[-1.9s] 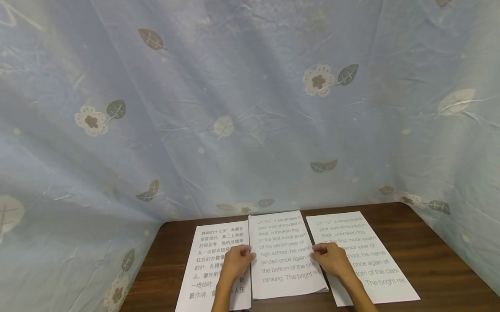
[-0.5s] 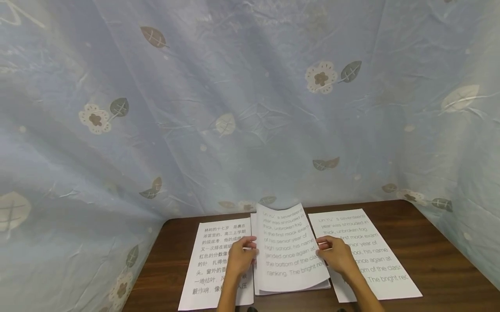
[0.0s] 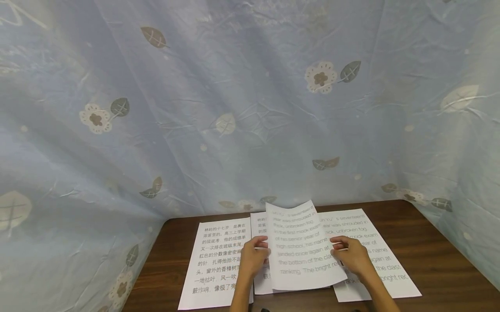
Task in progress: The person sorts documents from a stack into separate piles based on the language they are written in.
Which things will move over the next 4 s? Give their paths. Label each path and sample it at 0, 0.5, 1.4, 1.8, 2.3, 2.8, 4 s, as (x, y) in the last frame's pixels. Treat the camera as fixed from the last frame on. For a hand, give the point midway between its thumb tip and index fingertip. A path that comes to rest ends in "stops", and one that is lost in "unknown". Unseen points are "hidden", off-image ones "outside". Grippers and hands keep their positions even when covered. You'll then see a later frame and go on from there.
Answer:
white sheet with English text: (302, 245) (315, 246) (340, 248) (350, 248) (361, 251) stops
left hand: (268, 243) (282, 244) (303, 244) (312, 245) (324, 247) (326, 248) (317, 244)
right hand: (329, 245) (344, 246) (370, 249) (380, 249) (391, 249) (393, 252) (388, 247)

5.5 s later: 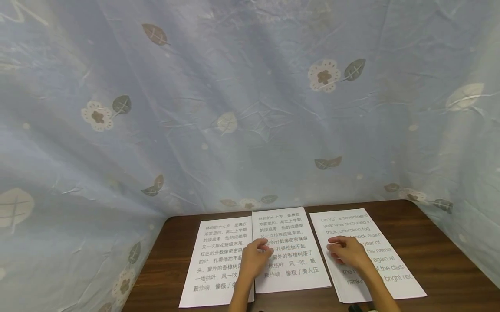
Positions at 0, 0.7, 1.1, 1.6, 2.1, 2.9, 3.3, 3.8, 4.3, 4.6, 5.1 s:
white sheet with Chinese text: (288, 248) (288, 248) (288, 248) (289, 248) (289, 248) (288, 247) (290, 247) (284, 246) (270, 248) (260, 248) (248, 249)
left hand: (270, 244) (254, 243) (255, 245) (255, 247) (256, 246) (258, 245) (258, 245) (252, 244) (238, 246) (229, 247) (216, 249)
right hand: (327, 243) (317, 245) (317, 246) (316, 248) (314, 246) (316, 246) (316, 246) (312, 245) (298, 246) (289, 247) (278, 250)

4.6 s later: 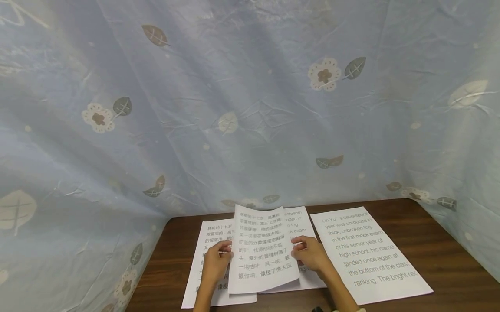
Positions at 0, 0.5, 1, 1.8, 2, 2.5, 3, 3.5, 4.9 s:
white sheet with Chinese text: (262, 248) (250, 249) (236, 251) (224, 254) stops
left hand: (231, 247) (218, 250) (205, 252) (194, 255) (194, 255) (195, 256) (194, 255) (192, 254) (217, 246)
right hand: (291, 247) (280, 250) (266, 252) (253, 256) (253, 256) (253, 256) (253, 258) (255, 257) (272, 252)

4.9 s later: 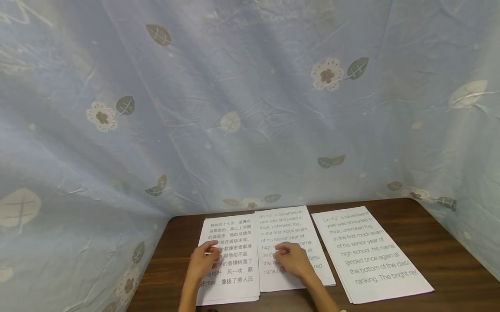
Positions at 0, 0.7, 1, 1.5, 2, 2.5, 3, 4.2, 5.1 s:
white sheet with English text: (292, 247) (292, 247) (292, 247) (292, 247) (292, 247) (293, 246) (292, 247) (294, 244) (316, 243)
left hand: (219, 244) (246, 241) (257, 240) (258, 242) (259, 243) (260, 242) (261, 239) (261, 240) (281, 240)
right hand: (274, 251) (301, 246) (312, 244) (321, 243) (320, 245) (319, 245) (317, 243) (321, 241) (343, 239)

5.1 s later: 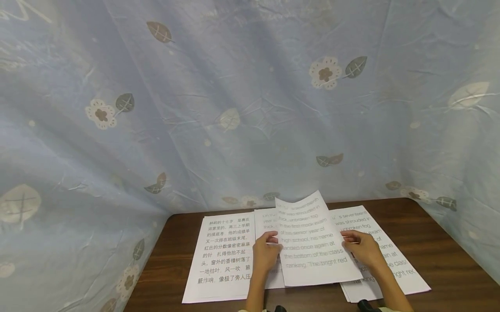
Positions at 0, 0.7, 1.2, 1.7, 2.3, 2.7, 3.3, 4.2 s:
white sheet with English text: (313, 241) (338, 242) (351, 245) (363, 247) (367, 248) (365, 249) (360, 249) (359, 249)
left hand: (278, 238) (301, 239) (314, 242) (324, 243) (326, 244) (326, 244) (323, 243) (306, 239)
right hand: (340, 238) (366, 239) (379, 241) (390, 243) (392, 245) (391, 245) (393, 243) (359, 237)

